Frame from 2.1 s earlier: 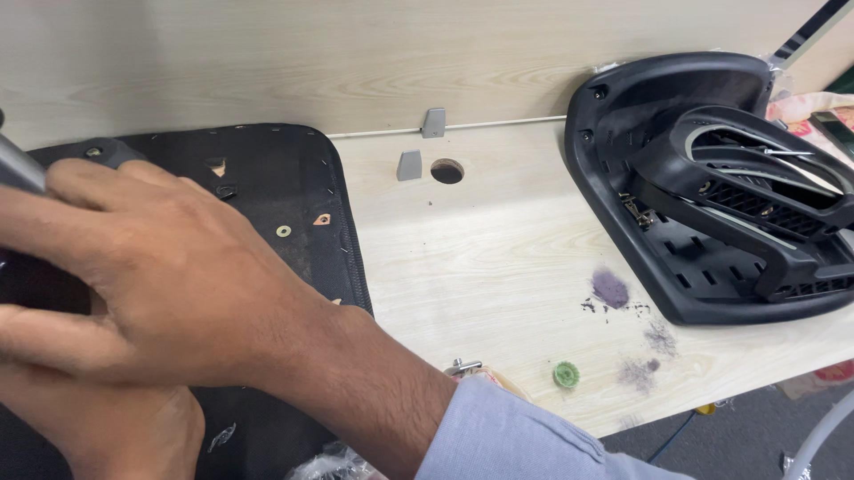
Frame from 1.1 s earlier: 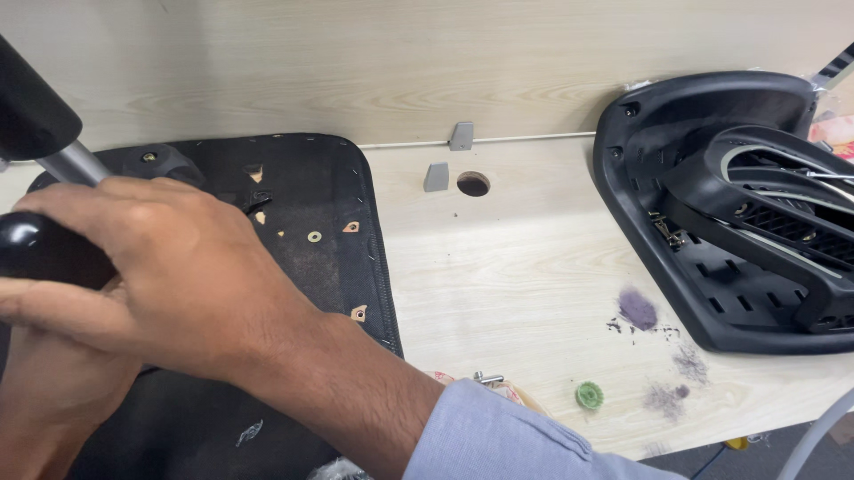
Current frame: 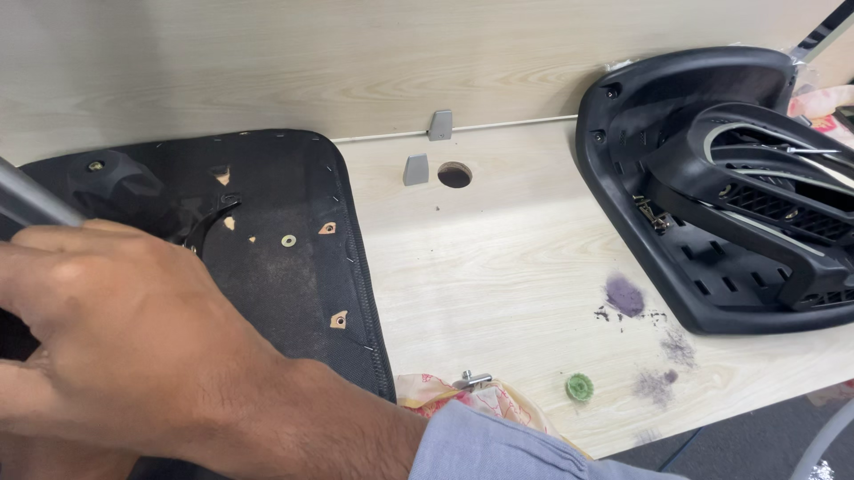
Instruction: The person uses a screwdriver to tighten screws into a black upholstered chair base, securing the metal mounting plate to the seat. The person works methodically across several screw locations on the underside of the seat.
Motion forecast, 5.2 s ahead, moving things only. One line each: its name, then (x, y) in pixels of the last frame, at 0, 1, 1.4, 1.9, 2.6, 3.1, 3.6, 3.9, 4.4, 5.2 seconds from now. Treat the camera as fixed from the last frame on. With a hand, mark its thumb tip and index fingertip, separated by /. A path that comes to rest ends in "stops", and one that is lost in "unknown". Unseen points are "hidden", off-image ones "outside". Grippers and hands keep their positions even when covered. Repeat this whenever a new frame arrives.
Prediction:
black-handled screwdriver: (13, 336) (153, 242) (334, 326) (347, 314) (360, 301) (374, 280) (414, 252) stops
small brass screw: hidden hidden hidden hidden hidden (347, 232) (256, 195) (223, 171) (237, 184) (235, 191)
left hand: (142, 290)/(148, 305) (226, 302)/(217, 295) (239, 249)/(248, 227) (341, 246)/(336, 234) (352, 272)/(357, 262) (348, 242)/(347, 228) (262, 197)/(254, 179) (223, 170)/(224, 160) (231, 191)/(239, 181) (225, 194)/(239, 186)
right hand: outside/(14, 326) (90, 280)/(168, 258) (284, 159)/(291, 221) (347, 180)/(360, 219) (354, 177)/(372, 212) (390, 164)/(395, 204) (432, 153)/(444, 177) (429, 161)/(444, 181) stops

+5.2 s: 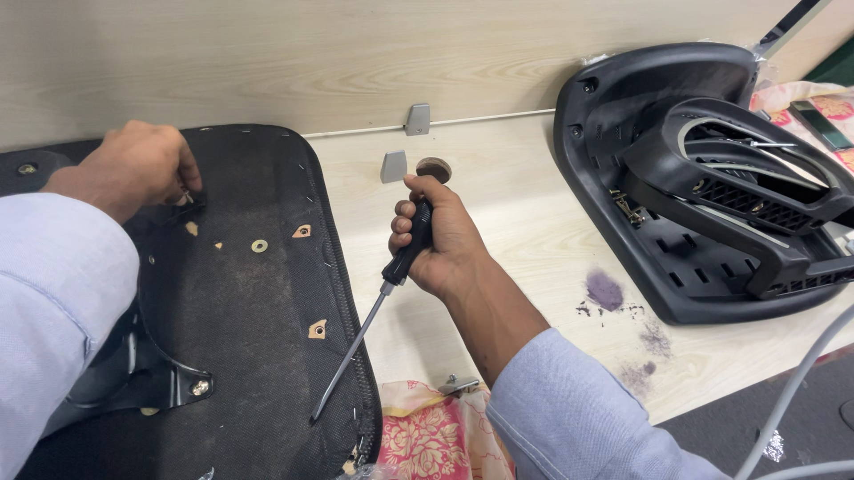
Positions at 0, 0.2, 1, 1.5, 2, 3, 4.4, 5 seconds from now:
black-handled screwdriver: (395, 271) (395, 270) (377, 263) (351, 177) (283, 207) (241, 154) (227, 161) (263, 157)
small brass screw: (188, 197) (188, 199) (190, 203) (198, 197) (207, 192) (203, 175) (198, 178) (213, 186)
left hand: (176, 201)/(192, 191) (176, 196)/(189, 192) (182, 209)/(187, 197) (201, 188)/(209, 178) (196, 178)/(184, 157) (195, 181)/(153, 148) (193, 186)/(123, 147) (196, 184)/(186, 159)
right hand: (408, 175)/(421, 194) (407, 175)/(418, 193) (387, 200)/(394, 197) (334, 191)/(350, 178) (292, 225)/(310, 193) (285, 186)/(259, 147) (278, 211)/(248, 160) (291, 193)/(283, 152)

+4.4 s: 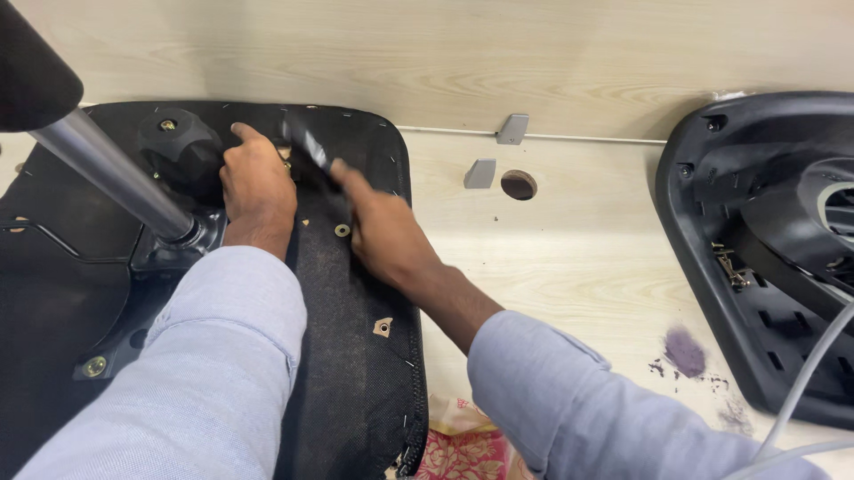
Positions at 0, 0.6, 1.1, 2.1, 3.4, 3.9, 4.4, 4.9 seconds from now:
black-handled screwdriver: (320, 157) (355, 158) (358, 192) (373, 195) stops
left hand: (281, 173)/(227, 127) (284, 171)/(279, 145) (291, 176)/(284, 166) (279, 152)/(287, 154) (284, 174)/(304, 165) (286, 185)/(300, 171) (281, 180)/(305, 167) (296, 184)/(288, 167)
right hand: (358, 213)/(340, 158) (375, 198)/(374, 155) (375, 230)/(376, 192) (381, 237)/(393, 197) (375, 240)/(387, 199) stops

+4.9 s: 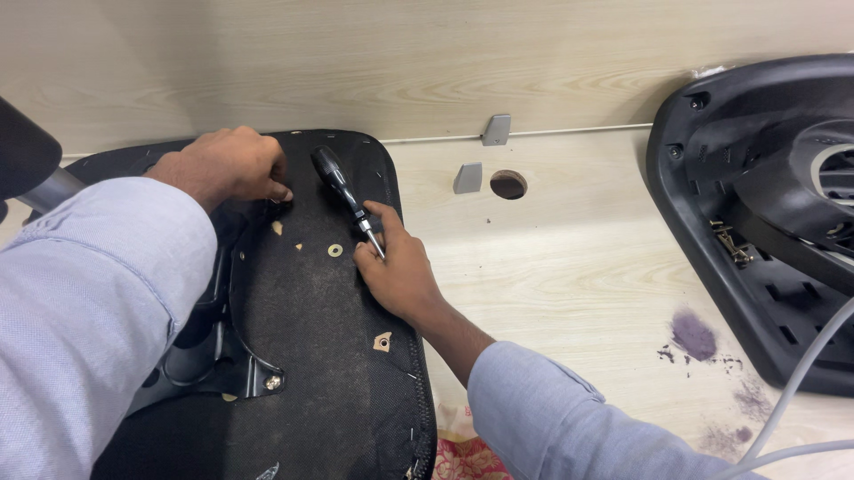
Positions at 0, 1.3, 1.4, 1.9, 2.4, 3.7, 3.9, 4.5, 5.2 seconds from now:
left hand: (282, 199)/(274, 184) (265, 198)/(273, 205) (267, 201)/(278, 199) (270, 200)/(277, 196) (277, 204)/(282, 202) (274, 179)/(253, 174) (278, 195)/(260, 187) (279, 197)/(277, 195) (276, 203)/(266, 192)

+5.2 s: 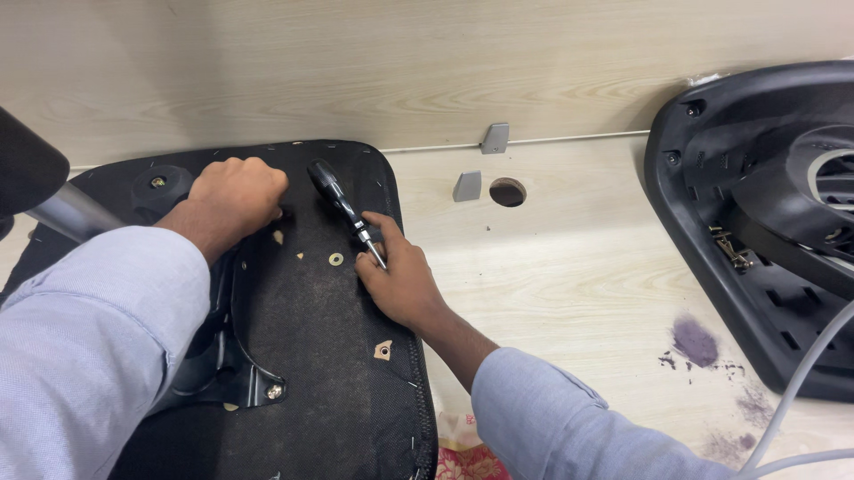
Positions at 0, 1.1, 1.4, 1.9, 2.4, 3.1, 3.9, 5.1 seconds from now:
left hand: (277, 214)/(267, 202) (278, 209)/(267, 194) (271, 195)/(279, 186) (272, 211)/(275, 204) (279, 211)/(260, 202) (278, 213)/(276, 198) (292, 203)/(290, 208) (289, 199)/(293, 201)

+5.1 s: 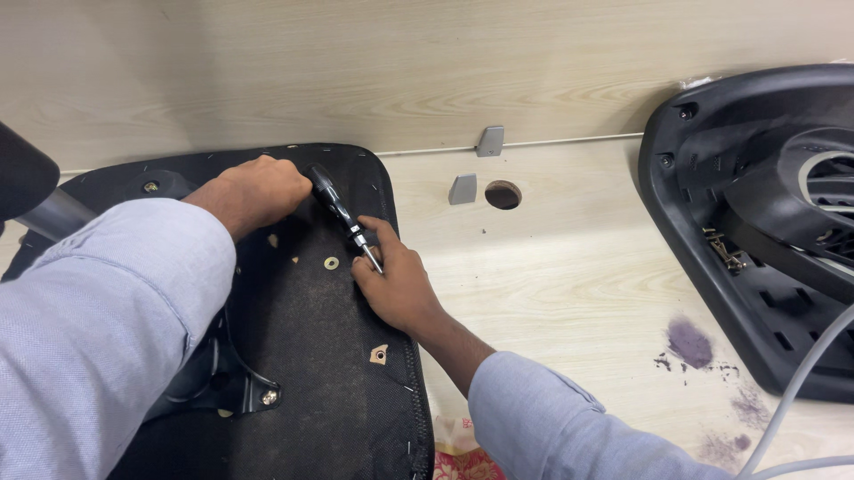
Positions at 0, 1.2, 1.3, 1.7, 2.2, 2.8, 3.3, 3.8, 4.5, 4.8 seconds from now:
black-handled screwdriver: (346, 219) (273, 176) (279, 168) (331, 100) (341, 124) (320, 197) (317, 201) (311, 200) (280, 166) (271, 146)
left hand: (281, 203)/(286, 204) (281, 251)/(259, 245) (280, 247)/(257, 224) (277, 236)/(263, 207) (270, 239)/(257, 194) (252, 236)/(252, 185) (263, 238)/(253, 191) (268, 233)/(255, 193) (290, 196)/(276, 218) (289, 199)/(265, 182)
right hand: (359, 264)/(364, 222) (261, 182)/(271, 100) (271, 179)/(284, 59) (320, 82)/outside (341, 120)/(375, 68) (314, 208)/(307, 184) (312, 211)/(304, 191) (306, 206)/(300, 184) (210, 171)/(269, 141) (213, 172)/(259, 129)

